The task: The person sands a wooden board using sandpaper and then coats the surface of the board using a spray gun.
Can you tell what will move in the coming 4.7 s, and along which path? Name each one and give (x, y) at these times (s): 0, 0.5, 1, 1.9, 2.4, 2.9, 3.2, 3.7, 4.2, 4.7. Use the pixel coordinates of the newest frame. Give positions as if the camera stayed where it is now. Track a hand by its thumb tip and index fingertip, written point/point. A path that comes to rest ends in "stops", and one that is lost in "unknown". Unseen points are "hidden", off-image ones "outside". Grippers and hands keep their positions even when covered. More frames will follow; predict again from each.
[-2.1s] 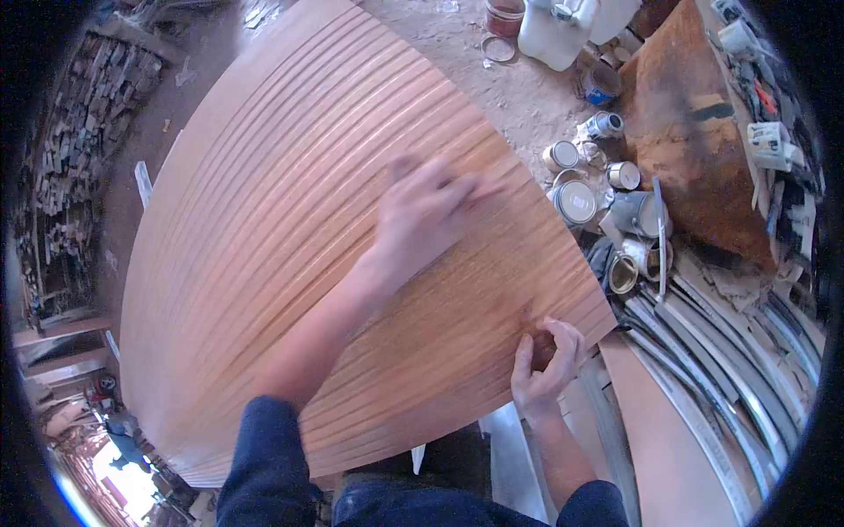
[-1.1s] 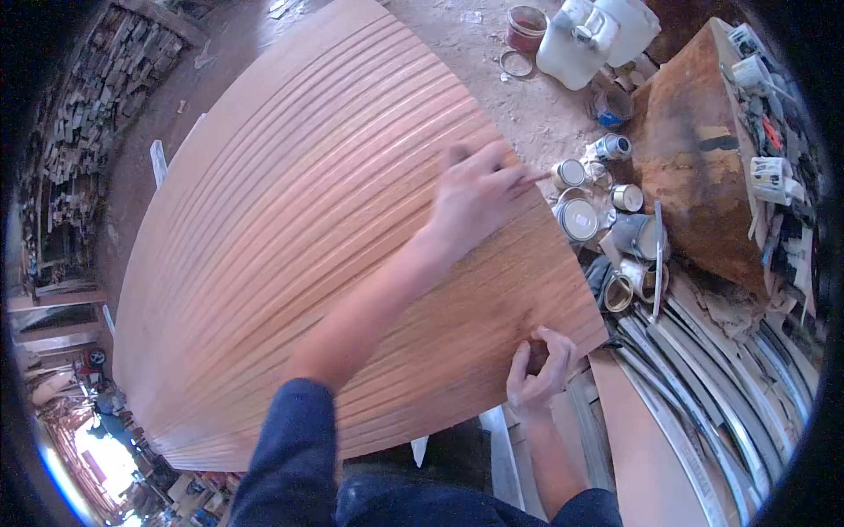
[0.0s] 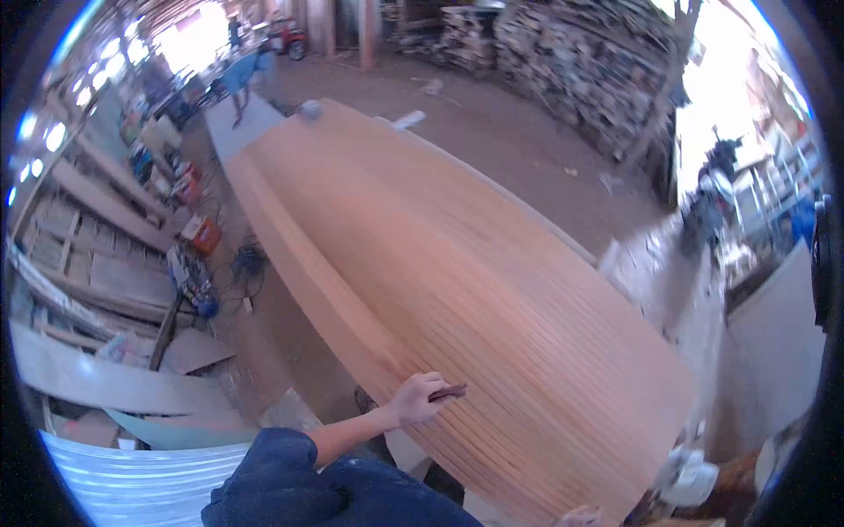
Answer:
folded reddish-brown sandpaper: (448, 393) (235, 302) (224, 253) (276, 169) (280, 169) (223, 199) (220, 215) (215, 232) (203, 276) (184, 341)
metal spray gun with blue hose: (307, 112) (307, 112) (307, 112) (307, 112) (320, 114) (246, 116) (245, 116) (238, 143) (276, 133) (296, 170)
left hand: (455, 399)/(455, 393) (238, 307)/(237, 310) (226, 257)/(225, 250) (289, 125)/(295, 119) (309, 112)/(314, 110) (241, 121)/(242, 122) (239, 125)/(236, 124) (229, 144)/(231, 146) (267, 142)/(264, 143) (287, 180)/(284, 181)
right hand: (591, 502)/(606, 505) (289, 305)/(294, 292) (217, 255)/(226, 261) (274, 170)/(281, 167) (278, 171)/(284, 166) (222, 199)/(227, 197) (220, 215)/(225, 213) (214, 228)/(220, 233) (203, 269)/(209, 279) (183, 340)/(187, 353)

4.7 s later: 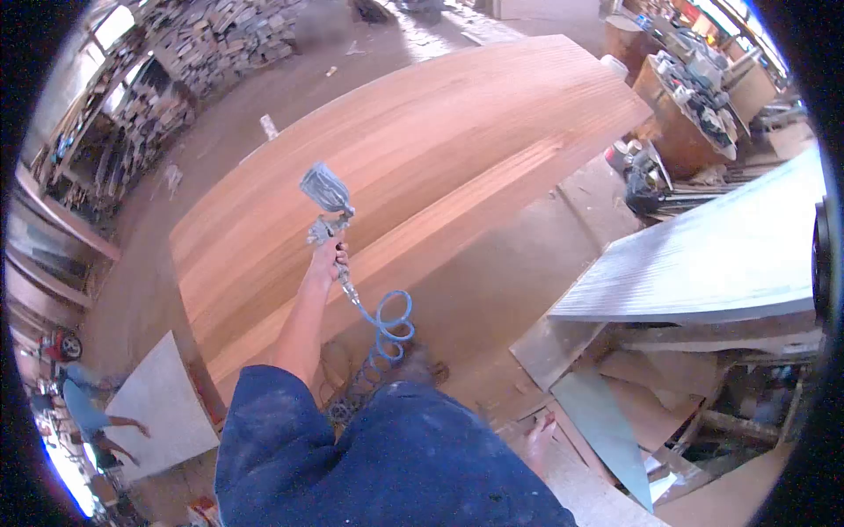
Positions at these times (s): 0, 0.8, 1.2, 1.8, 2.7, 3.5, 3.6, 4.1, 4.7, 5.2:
folded reddish-brown sandpaper: (542, 423) (608, 337) (638, 265) (679, 211) (677, 182) (671, 203) (670, 208) (650, 244) (586, 329) (574, 372)
metal spray gun with blue hose: (330, 215) (511, 108) (556, 88) (599, 77) (627, 73) (581, 64) (584, 74) (525, 62) (479, 110) (400, 180)
left hand: (341, 230)/(338, 238) (519, 122)/(515, 127) (562, 99)/(560, 103) (603, 86)/(601, 90) (628, 79)/(625, 79) (579, 69)/(575, 74) (579, 78)/(573, 82) (517, 73)/(510, 79) (454, 120)/(446, 119) (367, 197)/(365, 202)
right hand: (545, 420)/(555, 415) (612, 333)/(614, 333) (640, 260)/(641, 260) (681, 209)/(680, 210) (679, 179)/(677, 180) (673, 199)/(671, 200) (672, 203)/(670, 204) (652, 236)/(649, 238) (588, 323)/(591, 317) (581, 364)/(588, 358)

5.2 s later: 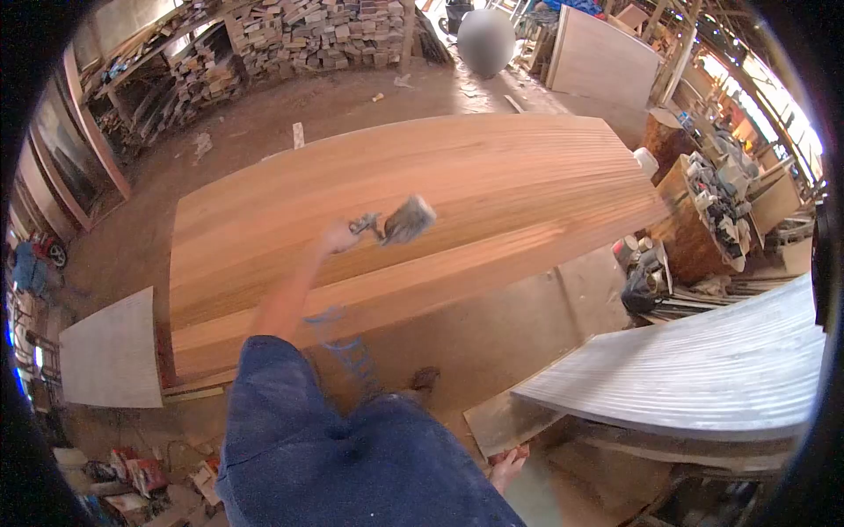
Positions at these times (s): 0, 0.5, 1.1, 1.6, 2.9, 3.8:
folded reddish-brown sandpaper: (509, 455) (427, 507) (398, 438) (357, 402) (291, 426) (239, 314)
metal spray gun with blue hose: (388, 227) (284, 260) (168, 231) (126, 277) (204, 213) (203, 214)
left hand: (353, 234)/(350, 237) (253, 261)/(250, 260) (158, 252)/(157, 260) (117, 290)/(118, 284) (186, 212)/(190, 208) (215, 338)/(211, 323)
right hand: (517, 449)/(528, 444) (434, 497)/(447, 492) (403, 432)/(417, 427) (355, 391)/(364, 387) (288, 421)/(303, 422) (232, 322)/(239, 307)

